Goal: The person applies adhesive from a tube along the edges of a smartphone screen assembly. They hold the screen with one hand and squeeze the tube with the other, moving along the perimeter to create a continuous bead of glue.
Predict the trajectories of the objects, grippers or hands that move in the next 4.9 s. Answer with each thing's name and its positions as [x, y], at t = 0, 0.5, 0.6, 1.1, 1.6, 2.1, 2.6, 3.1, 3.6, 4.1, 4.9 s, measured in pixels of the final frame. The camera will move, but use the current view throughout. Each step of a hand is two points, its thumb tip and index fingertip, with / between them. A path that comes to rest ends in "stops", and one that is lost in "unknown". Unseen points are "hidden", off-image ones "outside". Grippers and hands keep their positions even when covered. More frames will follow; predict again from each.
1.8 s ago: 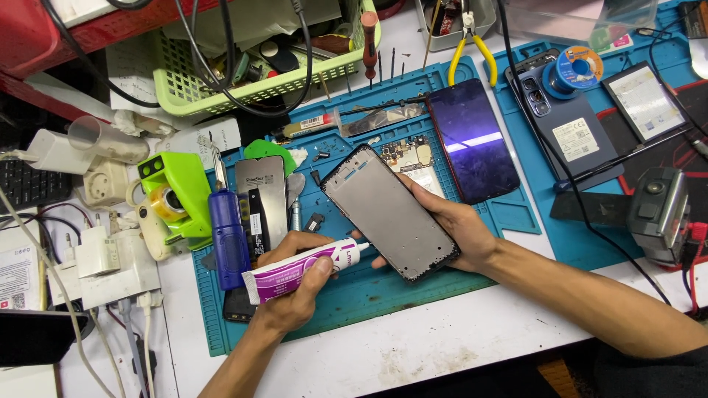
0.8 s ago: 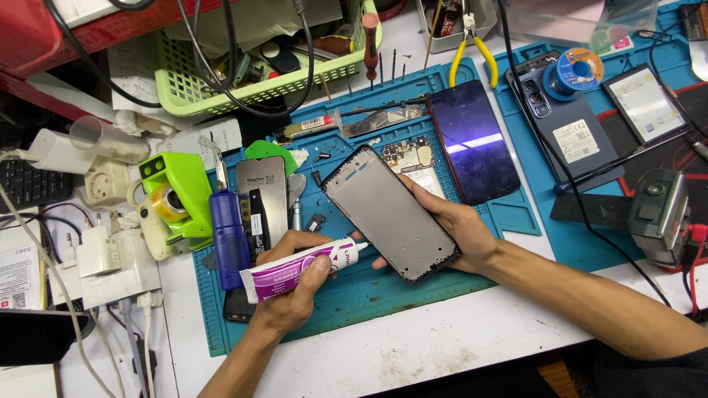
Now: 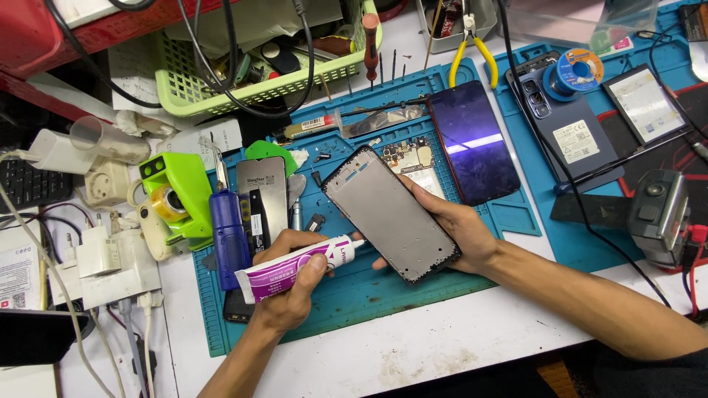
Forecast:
purple and white glue tube: [295, 268] [291, 267] [295, 269] [292, 267] [290, 266] [292, 268] [297, 272] [328, 285] [342, 292] stops
left hand: [322, 257]/[327, 244] [319, 256]/[323, 243] [320, 255]/[324, 242] [318, 256]/[321, 240] [316, 255]/[318, 239] [317, 254]/[320, 240] [323, 260]/[327, 247] [353, 279]/[356, 268] [368, 290]/[369, 279] stops

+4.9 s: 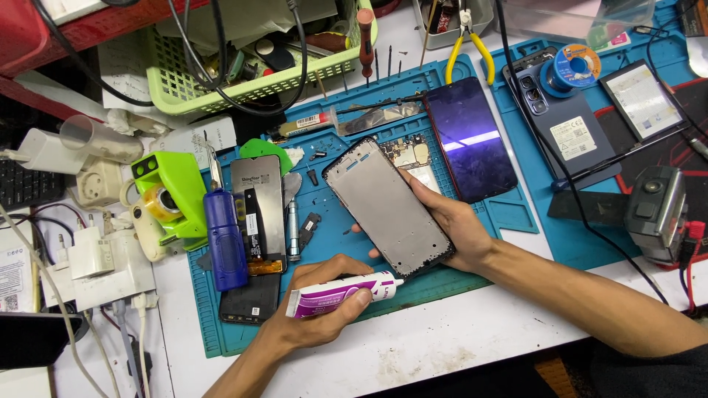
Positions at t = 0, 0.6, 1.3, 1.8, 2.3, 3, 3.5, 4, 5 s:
purple and white glue tube: [342, 294] [331, 289] [331, 290] [331, 289] [330, 290] [330, 289] [327, 288] [327, 285] [320, 283]
left hand: [367, 292]/[370, 279] [358, 285]/[361, 274] [358, 286]/[362, 274] [358, 285]/[362, 271] [358, 285]/[361, 271] [355, 282]/[359, 269] [350, 280]/[356, 268] [349, 279]/[355, 266] [344, 275]/[349, 262]

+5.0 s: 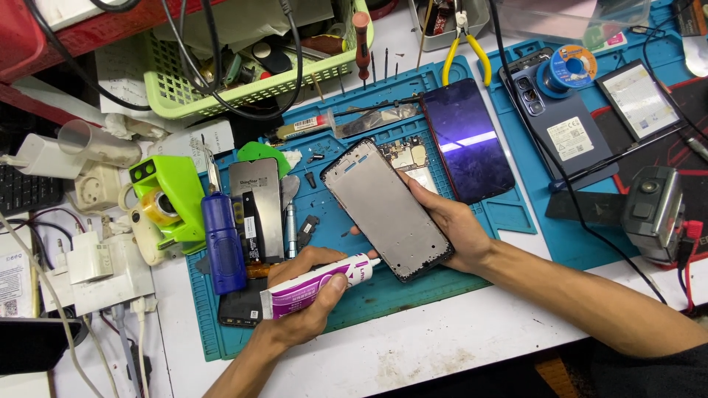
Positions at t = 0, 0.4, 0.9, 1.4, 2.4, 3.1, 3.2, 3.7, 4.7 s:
purple and white glue tube: [317, 285] [322, 288] [319, 286] [317, 285] [316, 283] [312, 281] [305, 279] [313, 283] [328, 295]
left hand: [341, 277]/[347, 264] [343, 279]/[348, 265] [341, 277]/[346, 263] [339, 276]/[344, 260] [337, 273]/[341, 259] [334, 271]/[337, 256] [333, 269]/[336, 254] [336, 273]/[340, 259] [353, 299]/[364, 290]

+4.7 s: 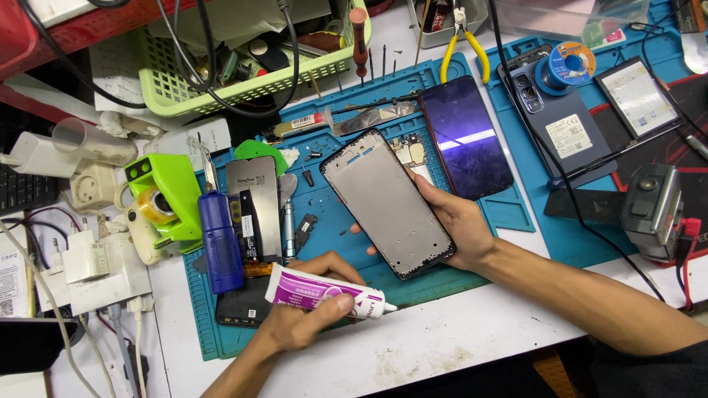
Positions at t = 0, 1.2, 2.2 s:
purple and white glue tube: [326, 294] [243, 243] [295, 232]
black-rimmed silver phone screen frame: [387, 203] [388, 241] [380, 253]
left hand: [351, 298]/[362, 289] [202, 228]/[269, 221] [245, 232]/[291, 206]
right hand: [417, 173]/[361, 181] [380, 205]/[367, 185] [363, 257]/[351, 200]

